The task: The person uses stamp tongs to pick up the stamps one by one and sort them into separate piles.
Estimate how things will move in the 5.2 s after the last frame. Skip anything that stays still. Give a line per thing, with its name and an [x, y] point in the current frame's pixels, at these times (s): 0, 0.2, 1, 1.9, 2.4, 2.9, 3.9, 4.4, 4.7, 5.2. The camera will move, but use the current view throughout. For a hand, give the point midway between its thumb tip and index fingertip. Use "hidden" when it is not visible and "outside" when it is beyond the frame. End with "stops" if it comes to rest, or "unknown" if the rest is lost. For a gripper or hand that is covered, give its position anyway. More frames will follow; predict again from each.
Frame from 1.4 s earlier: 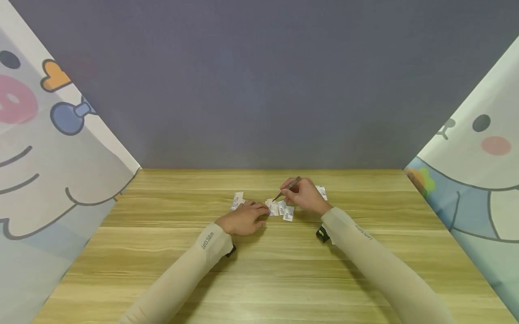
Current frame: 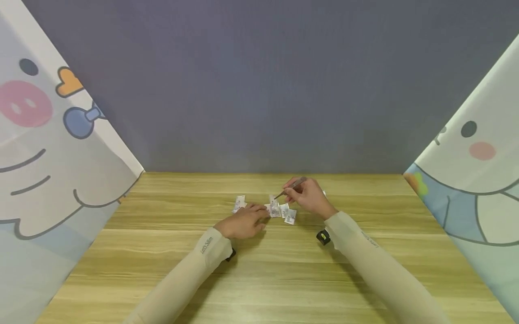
metal stamp tongs: [289, 188] [289, 188] [285, 184] [258, 189] [256, 190] [277, 188] [290, 196] [292, 195] [296, 191] [295, 190]
cream postage stamp: [273, 201] [273, 200] [269, 198] [245, 206] [241, 208] hidden hidden hidden hidden hidden
left hand: [267, 222] [263, 219] [251, 209] [231, 209] [230, 210] [254, 221] [273, 229] [273, 228] [271, 224] [252, 213]
right hand: [284, 192] [283, 192] [280, 189] [251, 195] [249, 199] [273, 193] [284, 201] [287, 199] [291, 193] [290, 194]

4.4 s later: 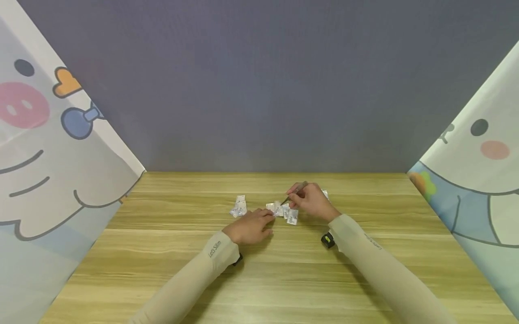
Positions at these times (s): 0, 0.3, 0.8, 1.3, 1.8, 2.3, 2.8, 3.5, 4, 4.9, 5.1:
metal stamp tongs: [294, 193] [297, 189] [296, 189] [286, 187] [263, 190] [252, 191] [253, 191] [275, 188] [289, 192] [311, 198] [309, 199]
cream postage stamp: [278, 209] [281, 202] [279, 202] [269, 201] [248, 206] [241, 209] [240, 209] hidden hidden hidden hidden
left hand: [274, 227] [272, 223] [253, 212] [240, 210] [230, 211] [228, 211] [229, 211] [250, 215] [265, 221] [284, 228] [286, 230]
right hand: [288, 198] [292, 192] [291, 192] [280, 192] [257, 195] [245, 196] [246, 198] [270, 193] [285, 196] [307, 204] [306, 205]

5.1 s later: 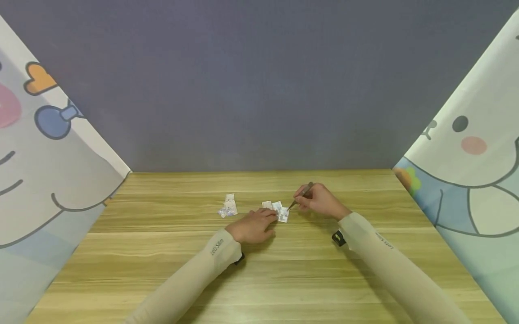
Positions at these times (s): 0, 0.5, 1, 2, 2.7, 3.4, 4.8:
metal stamp tongs: [300, 196] [300, 194] [311, 185] [326, 183] [318, 181] [290, 191] [286, 191]
white and blue postage stamp: [283, 215] [284, 213] [292, 201] [312, 194] [312, 195] hidden hidden
left hand: [277, 228] [278, 228] [274, 223] [267, 220] [264, 223] stops
right hand: [296, 202] [296, 200] [307, 189] [324, 184] [314, 185] [286, 196] [280, 197]

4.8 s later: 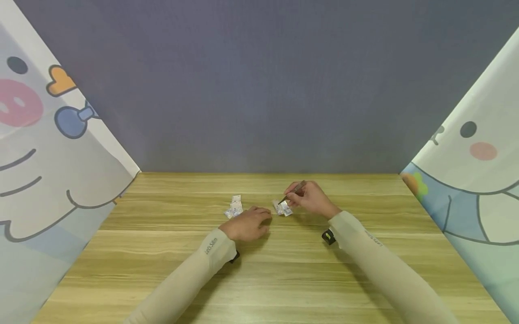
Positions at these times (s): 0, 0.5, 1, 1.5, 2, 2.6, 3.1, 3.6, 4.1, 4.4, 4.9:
metal stamp tongs: [292, 193] [295, 192] [293, 191] [301, 192] [299, 194] [295, 196] [295, 195] [290, 193] [268, 192] [256, 188] [260, 190]
cream postage stamp: [278, 208] [277, 208] [276, 207] [278, 208] [279, 210] [279, 212] [279, 212] [275, 210] [254, 209] [241, 207] [239, 211]
left hand: [270, 226] [264, 221] [267, 225] [276, 221] [277, 225] [274, 229] [273, 227] [254, 216] [236, 213] [231, 212] [236, 212]
right hand: [286, 198] [289, 198] [288, 197] [297, 197] [294, 199] [290, 201] [290, 202] [285, 199] [262, 197] [250, 194] [254, 195]

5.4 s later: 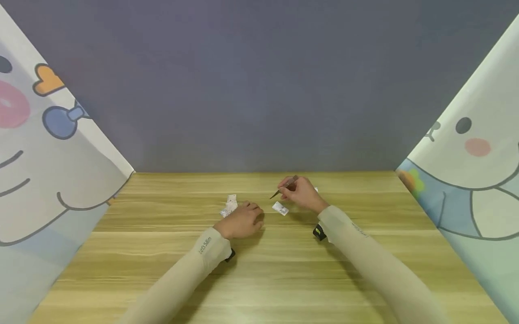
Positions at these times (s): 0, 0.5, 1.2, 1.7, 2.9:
metal stamp tongs: [284, 187] [298, 191] [297, 196] [296, 196] [328, 185]
white and blue postage stamp: [281, 209] [281, 209] [282, 213] [282, 214] [310, 200]
left hand: [262, 221] [281, 226] [278, 228] [277, 227] [260, 215]
right hand: [278, 191] [293, 194] [292, 201] [292, 201] [324, 188]

